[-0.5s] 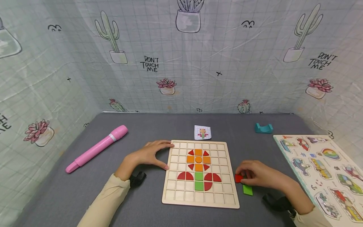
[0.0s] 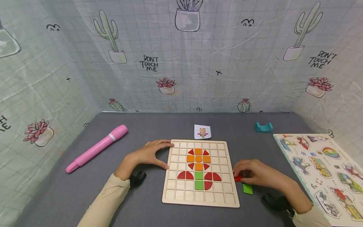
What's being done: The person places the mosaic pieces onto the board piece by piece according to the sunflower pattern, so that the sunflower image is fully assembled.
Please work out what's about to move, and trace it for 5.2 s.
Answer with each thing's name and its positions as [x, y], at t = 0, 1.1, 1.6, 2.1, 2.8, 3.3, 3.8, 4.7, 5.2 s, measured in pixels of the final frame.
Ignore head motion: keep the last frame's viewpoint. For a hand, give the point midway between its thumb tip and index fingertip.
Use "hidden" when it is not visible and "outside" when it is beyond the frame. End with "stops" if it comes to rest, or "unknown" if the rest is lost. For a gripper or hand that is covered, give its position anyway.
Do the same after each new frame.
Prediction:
red quarter-circle mosaic piece: [238, 179] [235, 176] [223, 179] [226, 181] [205, 181] [192, 184] stops
right hand: [236, 181] [231, 180] [219, 183] [222, 184] [201, 186] [190, 188] [188, 189] [215, 191] [236, 191]

